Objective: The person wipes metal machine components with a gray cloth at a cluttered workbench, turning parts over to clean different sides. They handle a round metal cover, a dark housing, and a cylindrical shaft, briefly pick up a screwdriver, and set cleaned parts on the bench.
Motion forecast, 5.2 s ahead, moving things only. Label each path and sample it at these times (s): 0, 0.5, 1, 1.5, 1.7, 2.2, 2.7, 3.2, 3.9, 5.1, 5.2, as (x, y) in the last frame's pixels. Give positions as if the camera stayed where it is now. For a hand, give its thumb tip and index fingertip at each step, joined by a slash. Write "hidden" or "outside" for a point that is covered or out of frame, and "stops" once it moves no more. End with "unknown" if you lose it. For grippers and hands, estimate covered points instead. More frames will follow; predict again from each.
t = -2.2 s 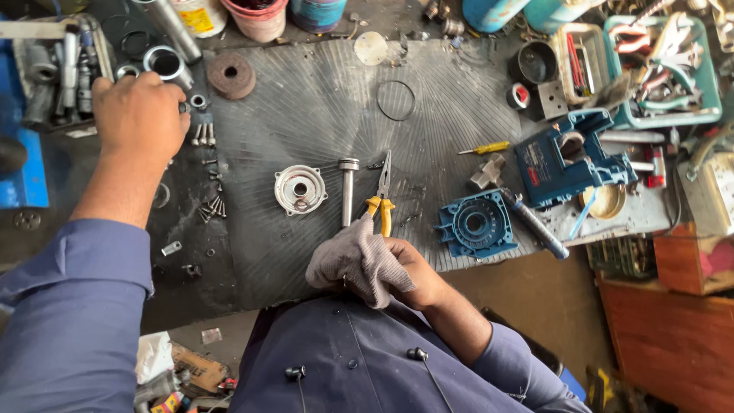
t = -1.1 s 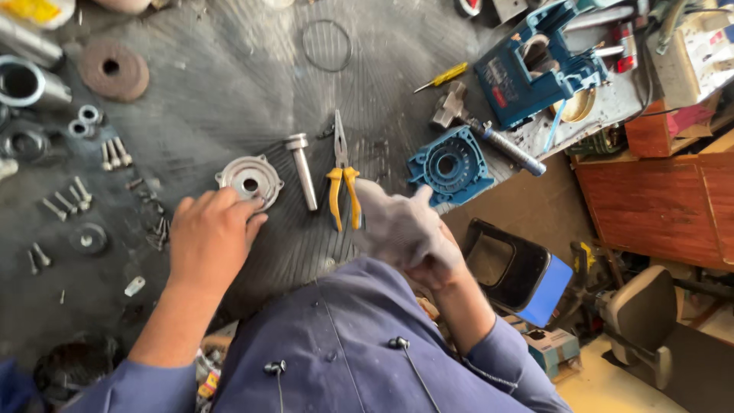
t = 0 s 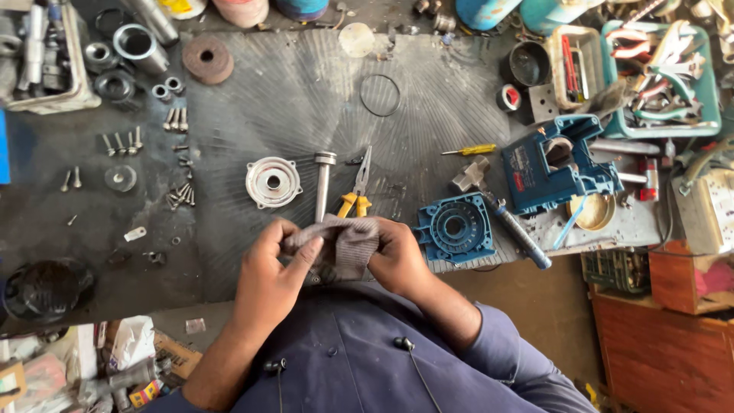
gray cloth: (342, 245) (353, 257) (338, 249) (346, 246) (357, 231) (340, 232) (339, 245) (334, 239) (408, 227) (346, 298) (332, 309)
round silver metal cover: (273, 182) (273, 182) (273, 182) (273, 182) (273, 182) (273, 182) (273, 182) (273, 182) (268, 190) (341, 353) (333, 362)
thin flat metal washer: hidden hidden hidden hidden hidden hidden (325, 228) (270, 175) (191, 98) stops
left hand: (315, 242)/(299, 242) (341, 251)/(341, 252) (323, 227)/(331, 245) (329, 244)/(328, 256) (315, 221)/(310, 220) (321, 229)/(318, 227) (322, 225)/(323, 225) (242, 147)/(239, 144) (253, 179)/(240, 174) (297, 336)/(289, 291) (277, 333)/(263, 308)
right hand: (355, 247)/(346, 232) (342, 255)/(346, 240) (340, 256)/(334, 247) (343, 250)/(333, 233) (372, 222)/(358, 214) (343, 240)/(335, 227) (339, 246)/(332, 237) (343, 238)/(335, 234) (411, 245)/(392, 238) (345, 326)/(340, 274) (337, 342)/(329, 293)

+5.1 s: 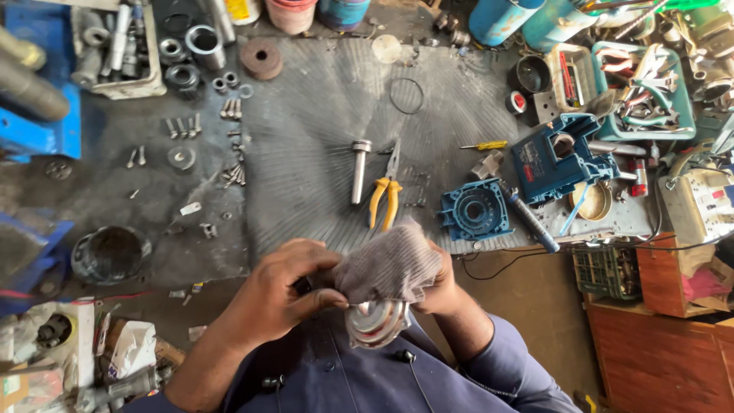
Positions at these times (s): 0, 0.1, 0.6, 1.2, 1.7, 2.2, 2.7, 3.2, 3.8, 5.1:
gray cloth: (388, 264) (377, 272) (351, 340) (318, 382) (332, 374) (377, 299) (414, 254) (385, 239) (402, 231) (418, 216)
round silver metal cover: (377, 321) (371, 328) (363, 369) hidden hidden (389, 308) (412, 276) hidden hidden (411, 235)
left hand: (345, 295)/(338, 255) (327, 293)/(316, 268) (279, 373)/(299, 367) (312, 396)/(310, 369) (320, 388)/(314, 364) (371, 339)/(364, 305) (408, 276)/(393, 255) (385, 251)/(369, 235) (399, 247)/(379, 225) (412, 257)/(409, 218)
right hand: (385, 291)/(379, 245) (380, 304)/(371, 260) (360, 338)/(365, 312) (318, 370)/(319, 355) (325, 364)/(332, 349) (357, 296)/(369, 268) (392, 244)/(393, 239) (378, 239)/(385, 213) (391, 229)/(399, 201) (403, 218)/(408, 198)

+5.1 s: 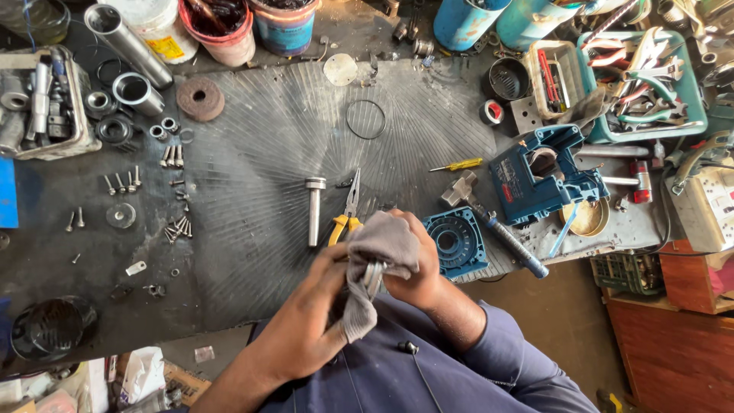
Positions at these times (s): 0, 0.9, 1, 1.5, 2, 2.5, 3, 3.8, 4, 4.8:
gray cloth: (376, 262) (355, 262) (363, 254) (372, 267) (349, 254) (348, 258) (319, 265) (320, 237) (358, 222) (317, 277)
round silver metal cover: (374, 279) (373, 293) (375, 288) (374, 299) (372, 272) (375, 242) (359, 241) (383, 231) (394, 222) (345, 230)
left hand: (367, 312)/(364, 266) (360, 298)/(350, 276) (359, 300)/(351, 274) (351, 304)/(348, 281) (354, 298)/(339, 267) (361, 296)/(354, 253) (312, 261)/(304, 241) (326, 249)/(322, 227) (350, 258)/(358, 234) (302, 291)/(315, 276)
right hand: (365, 259)/(363, 243) (348, 281)/(352, 242) (351, 282)/(360, 249) (362, 287)/(366, 264) (362, 249)/(353, 236) (390, 255)/(359, 197) (394, 201)/(333, 208) (419, 206)/(371, 199) (436, 201)/(396, 184) (362, 203)/(329, 206)

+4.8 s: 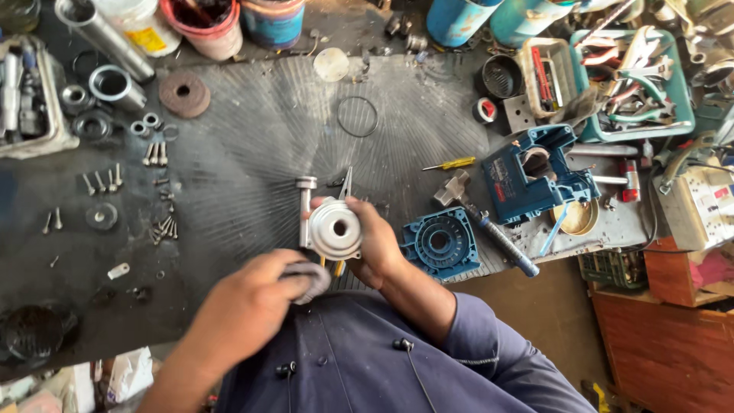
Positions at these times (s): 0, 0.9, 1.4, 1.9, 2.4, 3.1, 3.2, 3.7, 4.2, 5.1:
gray cloth: (307, 279) (252, 263) (255, 267) (220, 277) (180, 288) (175, 302) (239, 244) (185, 302) (190, 299) (182, 296)
round silver metal cover: (336, 229) (276, 254) (276, 253) (277, 255) (278, 252) (278, 248) (272, 252) (284, 257) stops
left hand: (292, 293)/(305, 278) (264, 281)/(253, 266) (257, 275)/(258, 260) (250, 261)/(256, 250) (254, 239)/(259, 231) (243, 254)/(241, 241) (237, 253)/(236, 242) (259, 267)/(261, 249) (263, 262)/(268, 246) (257, 253)/(256, 240)
right hand: (354, 202)/(320, 205) (275, 279)/(275, 232) (272, 278)/(279, 236) (271, 278)/(288, 234) (282, 266)/(284, 224) (270, 287)/(289, 216) (278, 289)/(266, 235) (284, 275)/(283, 236) stops

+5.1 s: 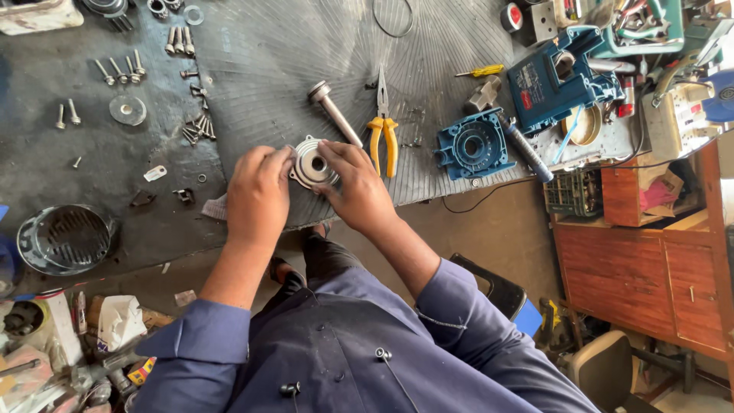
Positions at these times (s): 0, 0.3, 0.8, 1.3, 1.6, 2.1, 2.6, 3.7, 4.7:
gray cloth: (216, 208) (224, 218) (222, 191) (207, 212) (221, 200) (219, 177) (223, 187) (271, 162) (263, 172)
round silver metal cover: (315, 164) (315, 165) (313, 165) (317, 160) (314, 160) (314, 164) (319, 165) (318, 168) (328, 178)
left hand: (289, 164)/(288, 150) (294, 180)/(297, 171) (301, 149)/(304, 146) (277, 182)/(288, 168) (297, 167)/(303, 154) (301, 142)/(309, 133) (295, 177)/(304, 163) (276, 166)/(263, 163) (320, 198)/(321, 163)
right hand: (315, 192)/(319, 144) (318, 193)/(316, 147) (320, 191)/(312, 146) (332, 175)/(325, 135) (312, 184)/(322, 140) (332, 178)/(306, 139) (321, 188)/(318, 142) (327, 190)/(324, 138) (327, 189)/(328, 148)

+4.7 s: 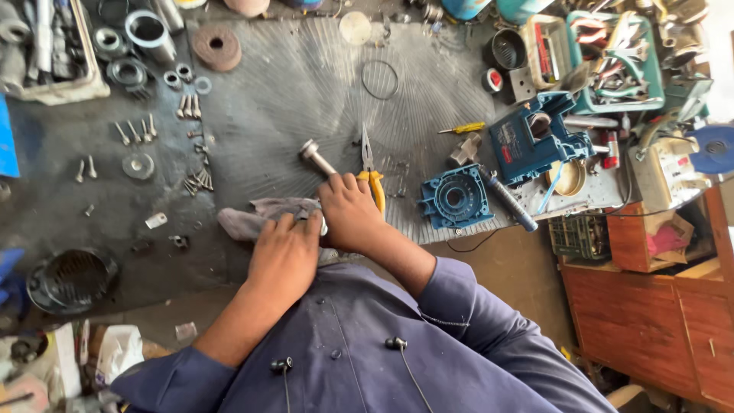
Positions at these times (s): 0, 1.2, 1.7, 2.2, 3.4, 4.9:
gray cloth: (258, 217) (257, 237) (258, 220) (252, 223) hidden (282, 261)
round silver metal cover: (321, 223) (311, 209) (306, 225) (312, 220) (294, 219) hidden
left hand: (311, 242)/(313, 209) (250, 222)/(246, 210) (258, 232)/(248, 216) (256, 207)/(252, 197) (264, 229)/(270, 227) (276, 254)/(276, 226)
right hand: (320, 233)/(322, 195) (318, 243)/(307, 231) (300, 264)/(328, 204) (306, 250)/(323, 193) (297, 247)/(294, 192) (304, 223)/(314, 205)

